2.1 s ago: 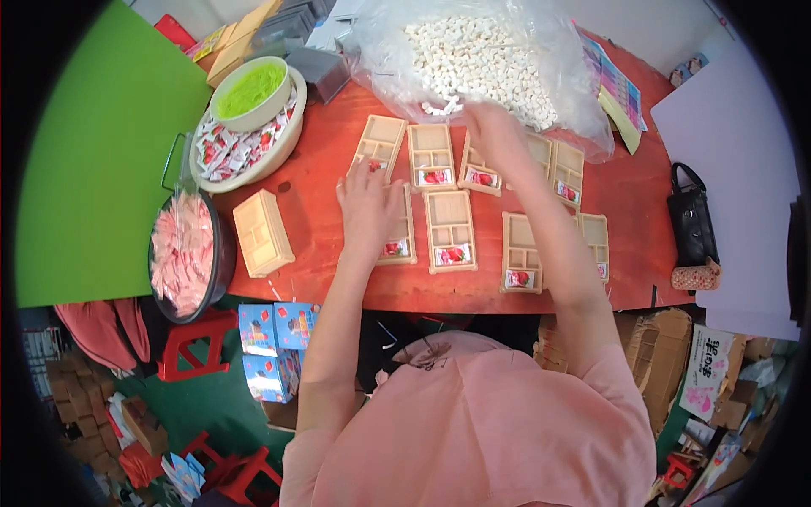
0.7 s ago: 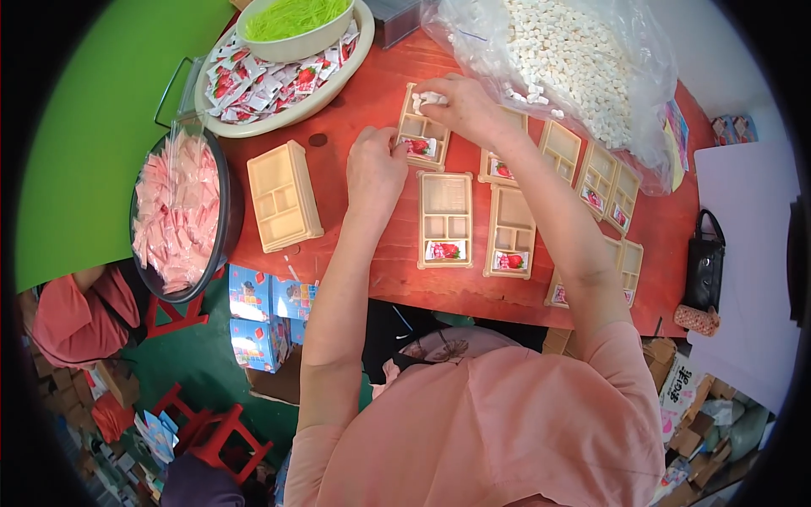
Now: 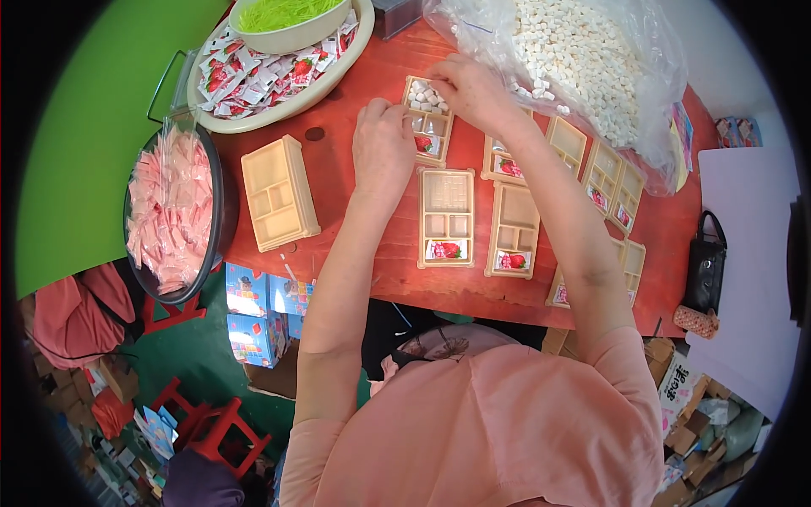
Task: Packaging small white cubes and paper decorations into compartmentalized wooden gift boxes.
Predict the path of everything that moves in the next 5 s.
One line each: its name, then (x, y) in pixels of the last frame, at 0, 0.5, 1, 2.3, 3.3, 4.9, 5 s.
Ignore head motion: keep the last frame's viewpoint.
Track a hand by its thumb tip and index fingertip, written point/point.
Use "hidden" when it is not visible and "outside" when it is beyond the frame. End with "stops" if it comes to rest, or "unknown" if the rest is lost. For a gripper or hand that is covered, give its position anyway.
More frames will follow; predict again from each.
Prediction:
left hand: (403, 121)/(404, 113) (410, 117)/(403, 118) (402, 88)/(401, 87) (515, 227)/(510, 214) (503, 156)/(493, 125) stops
right hand: (435, 84)/(430, 79) (518, 56)/(511, 50) (536, 79)/(530, 61) (498, 120)/(494, 100) (509, 111)/(509, 104) (517, 124)/(504, 112) (516, 125)/(503, 114)

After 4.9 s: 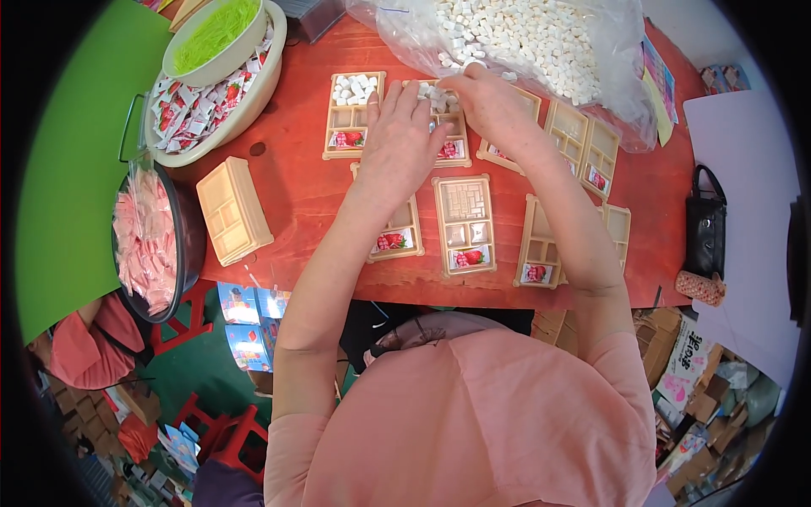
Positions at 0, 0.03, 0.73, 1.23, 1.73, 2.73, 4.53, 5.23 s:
beige compartment box: (394, 222) (394, 222) (394, 222) (394, 222) (394, 222) (388, 206) (381, 213) (381, 217)
left hand: (448, 132)/(427, 106) (448, 130)/(427, 105) (456, 148)/(434, 117) (451, 152)/(427, 123) (443, 150)/(421, 125) (364, 186)/(356, 169) (401, 224)/(383, 201) (360, 155)/(356, 151)
right hand: (459, 97)/(443, 88) (459, 99)/(444, 90) (451, 87)/(445, 81) (456, 99)/(449, 93) (443, 98)/(425, 86) (485, 21)/(487, 14) (389, 147)/(392, 140) (389, 181)/(393, 170)

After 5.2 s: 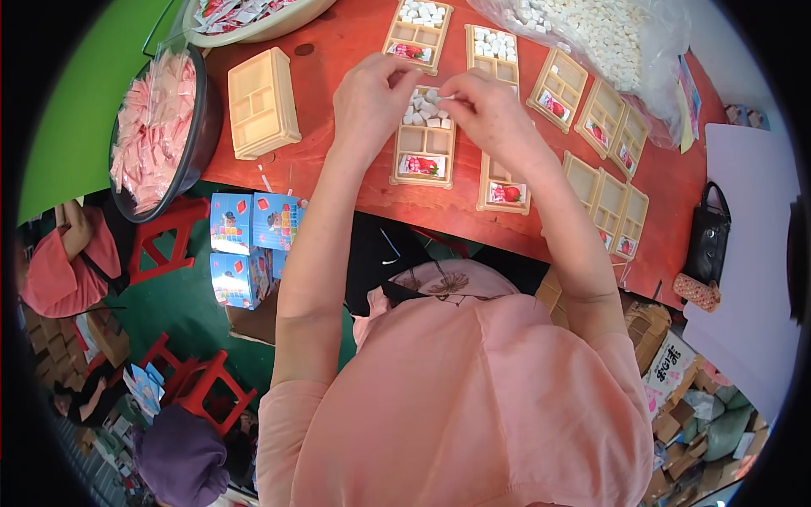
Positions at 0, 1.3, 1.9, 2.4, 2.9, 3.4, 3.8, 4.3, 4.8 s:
handful of white cubes: hidden hidden hidden hidden hidden hidden outside (528, 2) (568, 34)
left hand: (415, 75)/(409, 72) (446, 153)/(432, 127) (435, 145)/(423, 122) (453, 149)/(440, 110) (457, 150)/(450, 120) (524, 163)/(518, 137) (518, 157)/(514, 136) (560, 156)/(557, 133) (559, 165)/(549, 139)
right hand: (442, 103)/(446, 95) (467, 119)/(473, 116) (450, 96)/(454, 97) (475, 84)/(470, 79) (543, 57)/(542, 57) outside outside (523, 5)/outside (560, 38)/(560, 32)

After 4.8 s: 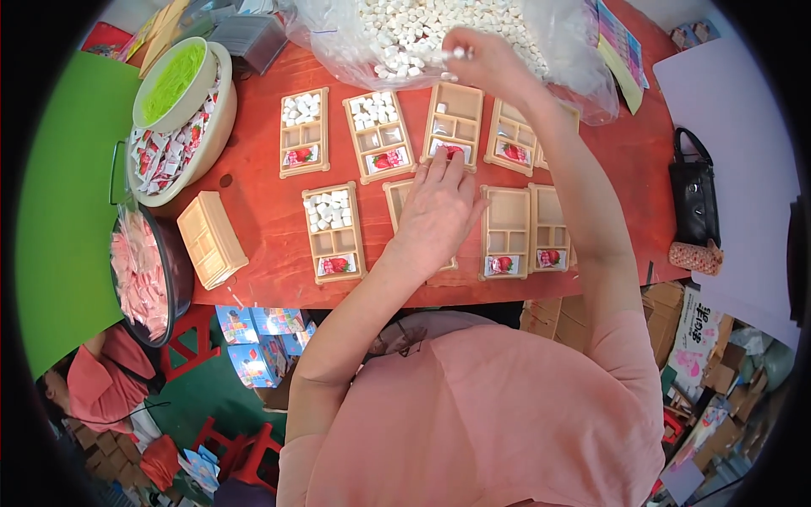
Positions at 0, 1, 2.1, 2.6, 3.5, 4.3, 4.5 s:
handful of white cubes: (454, 53) (464, 112) (462, 112) (458, 111) (453, 113) stops
left hand: (483, 201)/(467, 177) (474, 144)/(461, 122) (482, 168)/(466, 133) (484, 166)/(463, 129) (476, 181)/(459, 146) (468, 208)/(456, 174) (462, 216)/(454, 183)
right hand: (446, 63)/(447, 55) (471, 100)/(468, 96) (483, 90)/(481, 84) (479, 94)/(480, 87) (466, 98)/(466, 92) (414, 27)/(416, 19) (405, 34)/(408, 21)

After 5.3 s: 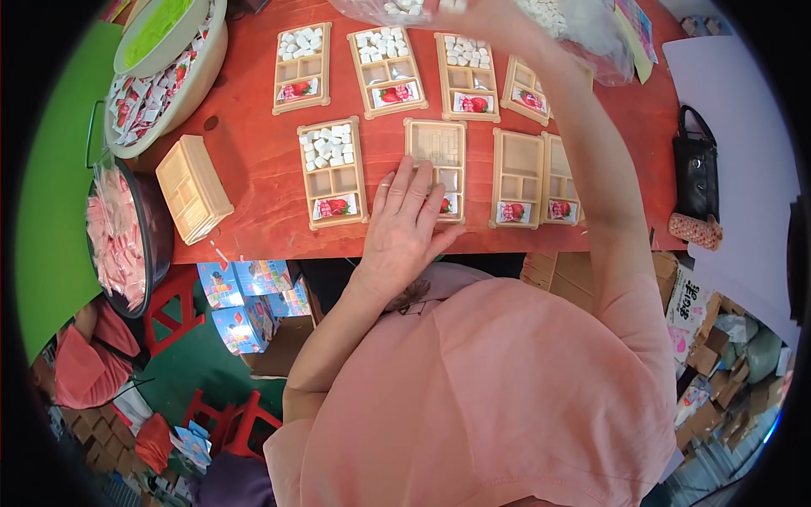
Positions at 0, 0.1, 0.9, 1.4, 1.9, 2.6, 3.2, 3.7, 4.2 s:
handful of white cubes: (451, 6) (441, 83) (442, 137) (442, 145) (445, 145) (446, 149) (434, 143) (446, 144) (446, 144)
left hand: (452, 228)/(441, 188) (453, 226)/(442, 186) (466, 206)/(444, 164) (448, 204)/(439, 175) (450, 208)/(437, 177) (452, 199)/(442, 165) (452, 207)/(438, 175) (465, 217)/(447, 178) (469, 217)/(449, 180)
right hand: (433, 27)/(431, 17) (428, 99)/(421, 87) (479, 133)/(462, 113) (470, 161)/(463, 146) (460, 186)/(467, 179) (472, 151)/(473, 144) (447, 149)/(449, 142) outside outside

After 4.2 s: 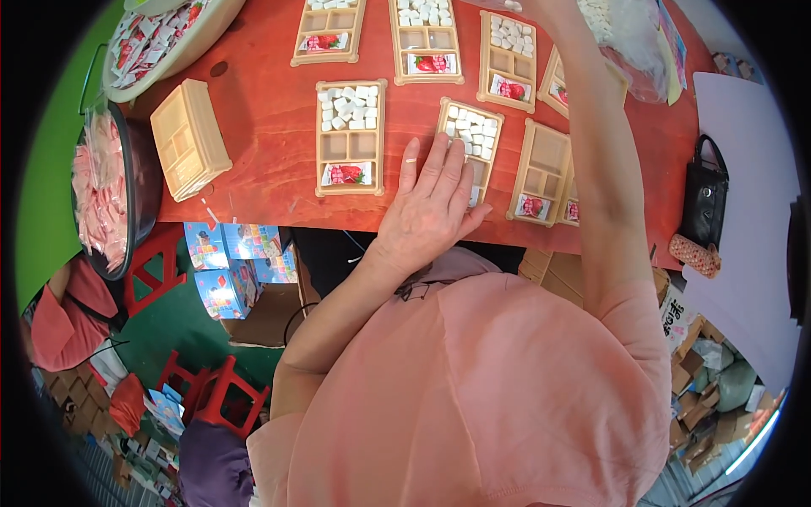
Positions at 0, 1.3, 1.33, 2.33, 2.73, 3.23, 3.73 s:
handful of white cubes: hidden hidden hidden (586, 35) (545, 149) (549, 151) (530, 153)
left hand: (486, 208)/(472, 166) (495, 203)/(482, 151) (496, 204)/(482, 154) (493, 201)/(490, 163) (522, 226)/(526, 190) (543, 213)/(546, 179) (541, 212)/(543, 175)
right hand: outside outside outside outside (544, 158)/(543, 140) (570, 159)/(564, 135) (559, 156)/(553, 146)

